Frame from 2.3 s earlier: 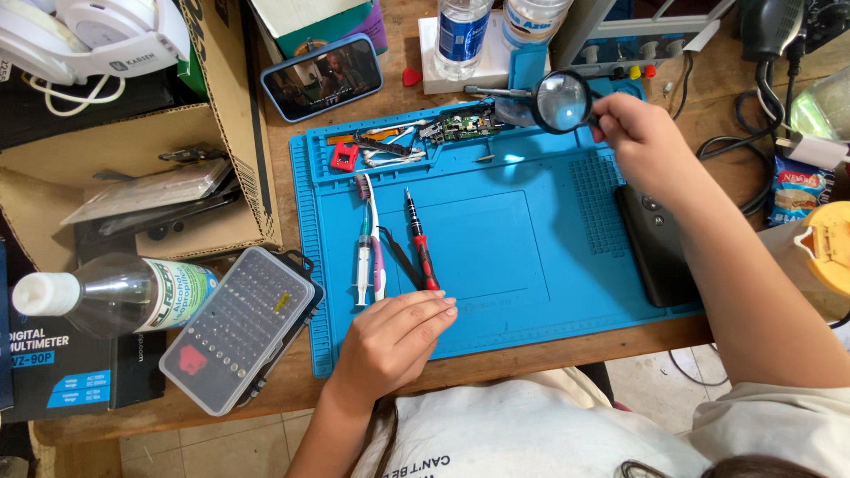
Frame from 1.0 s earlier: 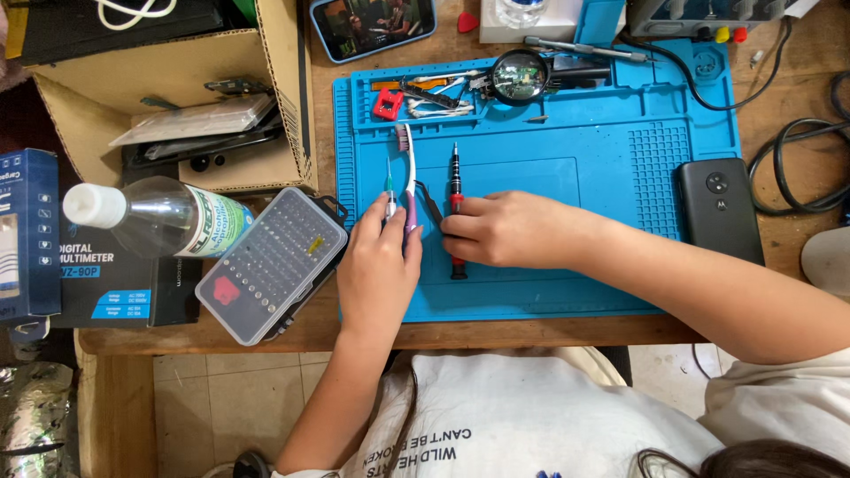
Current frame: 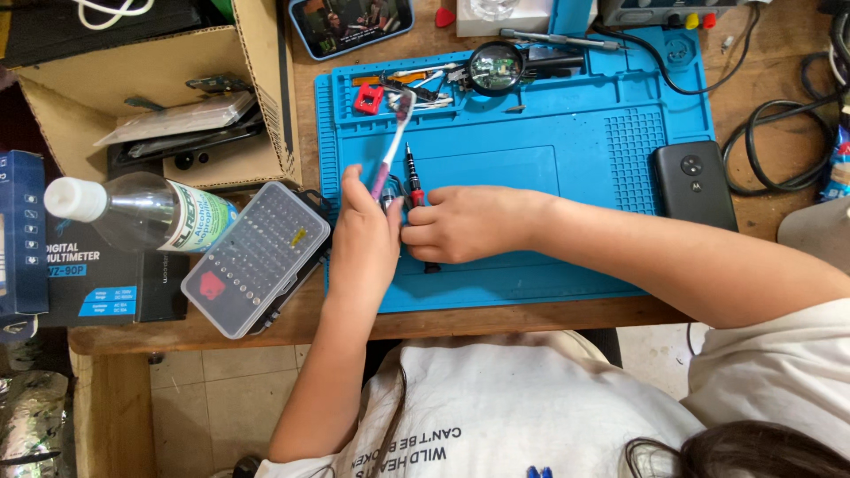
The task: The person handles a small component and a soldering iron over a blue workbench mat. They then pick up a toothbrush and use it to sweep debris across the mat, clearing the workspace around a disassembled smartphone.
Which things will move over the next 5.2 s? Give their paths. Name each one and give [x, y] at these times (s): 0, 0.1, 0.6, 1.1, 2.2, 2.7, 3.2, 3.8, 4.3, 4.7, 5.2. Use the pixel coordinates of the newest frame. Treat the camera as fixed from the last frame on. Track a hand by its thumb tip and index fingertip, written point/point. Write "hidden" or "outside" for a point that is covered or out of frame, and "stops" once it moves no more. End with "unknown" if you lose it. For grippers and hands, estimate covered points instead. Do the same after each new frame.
pink and white toothbrush: [386, 159] [386, 160] [365, 145] [386, 152] [385, 166] [382, 167] [380, 174] [385, 173] [388, 173] [481, 142] [530, 90]
clear syringe with green needle: [396, 193] [397, 193] [402, 213] [397, 201] [531, 117] [550, 91] [541, 98] [561, 98] stops
red and black screwdriver: [417, 198] [417, 197] [449, 202] [502, 159] [605, 50] [624, 40] [569, 116] [604, 82] [583, 100] [569, 167] [639, 68]
black tweezers: [427, 190] [429, 190] [439, 189] [499, 233] [560, 144] [561, 113] [537, 92] [558, 86] stops
left hand: [387, 202]/[361, 170] [392, 204]/[359, 169] [384, 189]/[354, 154] [405, 210]/[372, 159] [433, 202]/[423, 180] [429, 204]/[419, 181] [423, 206]/[417, 186] [420, 205]/[421, 187] [417, 205]/[423, 186] [486, 186]/[482, 180] [511, 112]/[498, 110]
right hand: [419, 241]/[424, 243] [418, 241]/[425, 243] [433, 235]/[434, 229] [485, 206]/[489, 211] [569, 121]/[557, 121] [605, 98]/[568, 81] [570, 103]/[556, 105] [607, 85]/[583, 61] [587, 120]/[604, 102] [584, 184]/[596, 165] [647, 77]/[667, 73]

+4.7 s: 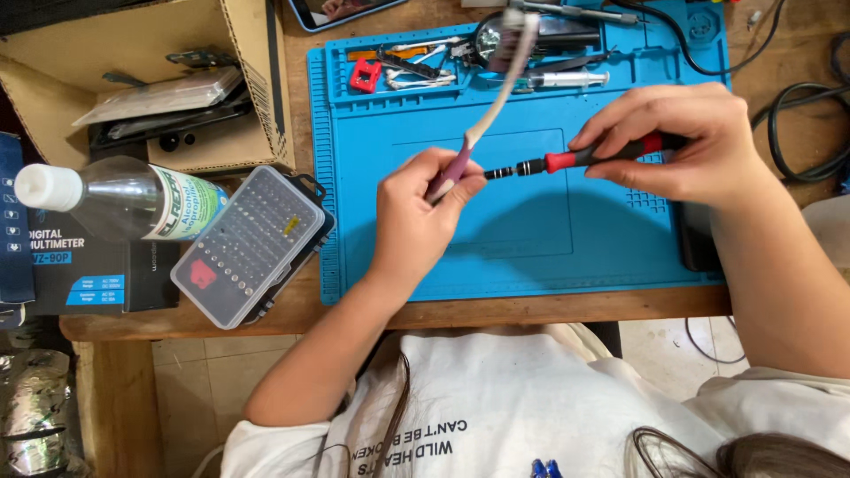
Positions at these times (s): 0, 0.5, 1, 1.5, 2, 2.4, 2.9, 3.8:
pink and white toothbrush: [478, 130] [531, 71] [538, 80] [547, 105] [529, 59] [576, 115] [610, 203] [595, 208]
red and black screwdriver: [571, 159] [652, 47] [650, 59] [649, 68] [624, 61] stops
left hand: [482, 177]/[478, 171] [512, 95]/[498, 93] [513, 89]/[509, 90] [523, 104]/[527, 87] [533, 74]/[546, 69] [588, 157]/[598, 120] outside outside
right hand: [587, 178]/[601, 157] [659, 58]/[682, 53] [660, 69]/[686, 68] [661, 75]/[689, 70] [638, 72]/[650, 57] [583, 179]/[572, 120] [637, 267]/[601, 205] [630, 271]/[589, 223]

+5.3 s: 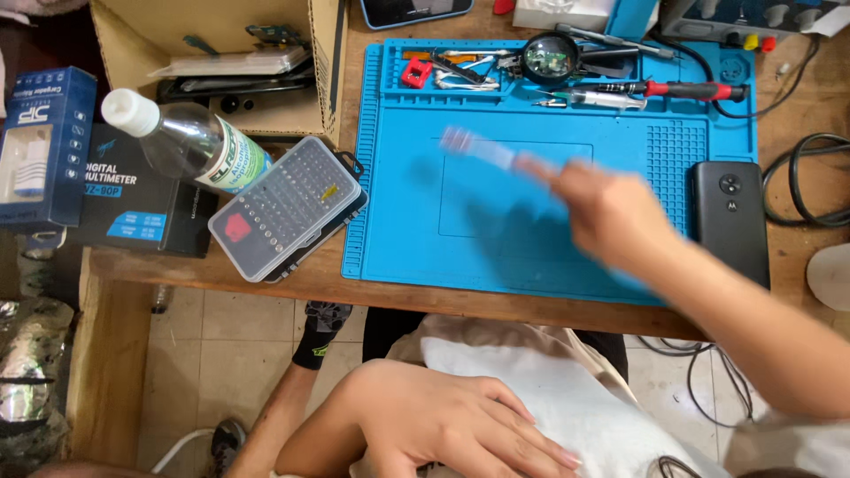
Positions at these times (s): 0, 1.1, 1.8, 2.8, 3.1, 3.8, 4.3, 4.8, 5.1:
pink and white toothbrush: [521, 163] [446, 239] [444, 126] [441, 141] [429, 240] [439, 241] [452, 168] [595, 251] [675, 288]
left hand: outside [390, 471]/[526, 472] [325, 235]/[265, 177] [293, 221]/[227, 183] [238, 229]/[178, 200] [260, 234]/[216, 210] [289, 231]/[264, 213] [375, 315]/[383, 288] [437, 471]/outside
right hand: [578, 215]/[517, 181] [488, 212]/[467, 221] [483, 145]/[440, 122] [484, 169]/[438, 152] [484, 229]/[451, 235] [502, 238]/[445, 221] [501, 201]/[455, 163] [626, 301]/[581, 254] [689, 355]/[676, 298]

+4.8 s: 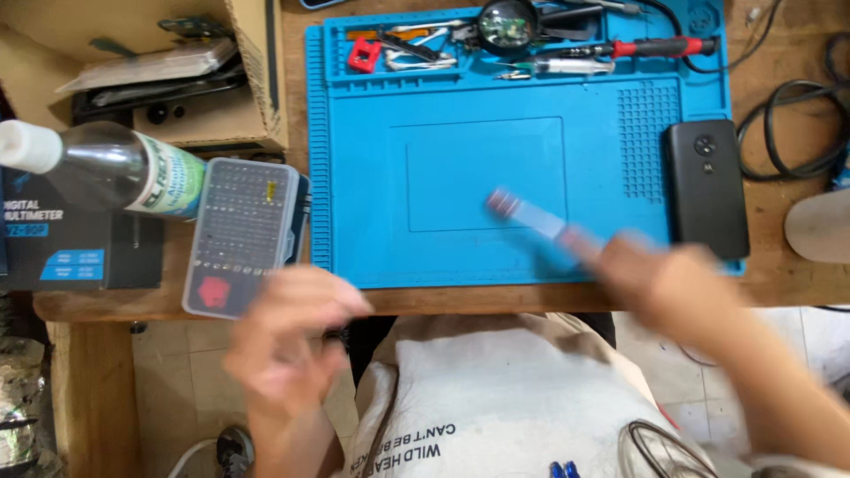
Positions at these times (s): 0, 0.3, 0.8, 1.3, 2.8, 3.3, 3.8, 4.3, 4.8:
pink and white toothbrush: [568, 238] [650, 268] [634, 300] [516, 328] [584, 251] [587, 287] [546, 336] [503, 362] [492, 282]
left hand: [337, 356]/[344, 323] outside outside outside outside outside outside outside outside
right hand: [603, 285]/[554, 243] [669, 333]/[652, 278] [673, 368]/[648, 323] [567, 377]/[537, 346] [589, 308]/[561, 275] [627, 328]/[601, 297] [584, 353]/[556, 315] [567, 348]/[526, 341] [539, 304]/[495, 277]

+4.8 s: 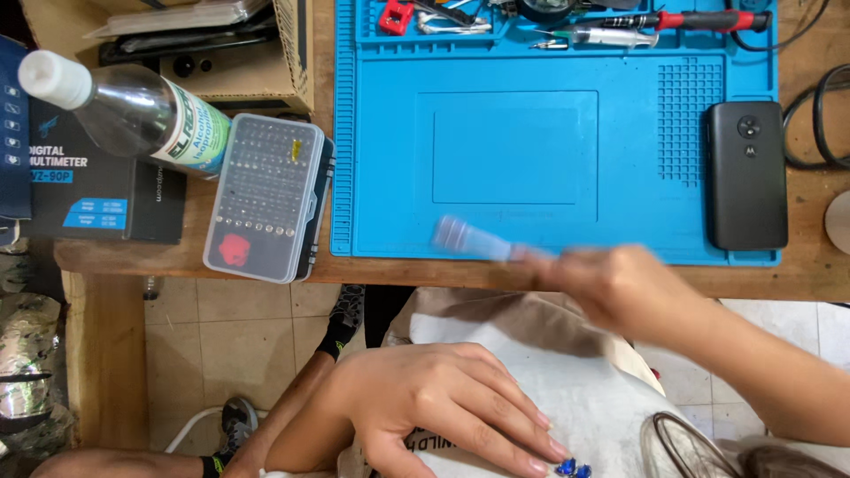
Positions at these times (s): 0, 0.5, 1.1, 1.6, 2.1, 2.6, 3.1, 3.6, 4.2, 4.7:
pink and white toothbrush: [518, 254] [520, 194] [497, 197] [471, 221] [479, 275] [513, 264] [648, 188] [680, 81] [627, 86] [695, 92]
left hand: outside/[536, 474] outside outside outside outside outside outside [524, 477]/outside outside [472, 472]/[582, 477]
right hand: [566, 279]/[522, 249] [555, 242]/[507, 218] [533, 238]/[488, 213] [524, 225]/[493, 225] [534, 276]/[480, 269] [577, 287]/[515, 259] [690, 250]/[647, 212] [731, 140]/[687, 88] [693, 131]/[629, 83] [745, 140]/[696, 84]

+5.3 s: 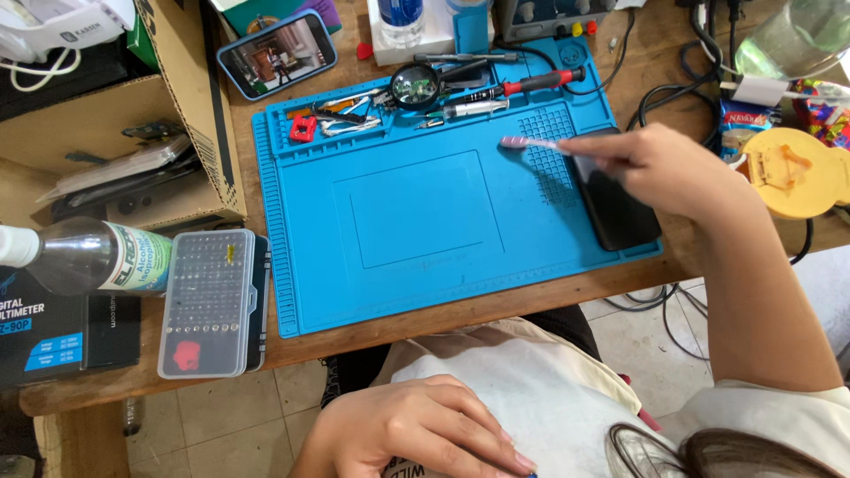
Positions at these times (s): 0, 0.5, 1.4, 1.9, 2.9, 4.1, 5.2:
pink and white toothbrush: [560, 146] [554, 152] [529, 139] [523, 140] [523, 221] [472, 167] [440, 205]
left hand: outside outside [409, 446]/[514, 433] [408, 449]/[514, 436] [415, 456]/[516, 436] [417, 450]/[522, 428] [409, 460]/[508, 426]
right hand: [611, 160]/[556, 137] [600, 177]/[551, 153] [579, 145]/[527, 140] [581, 148]/[522, 139] [566, 224]/[549, 224] [516, 181]/[452, 169] [488, 211]/[417, 206]

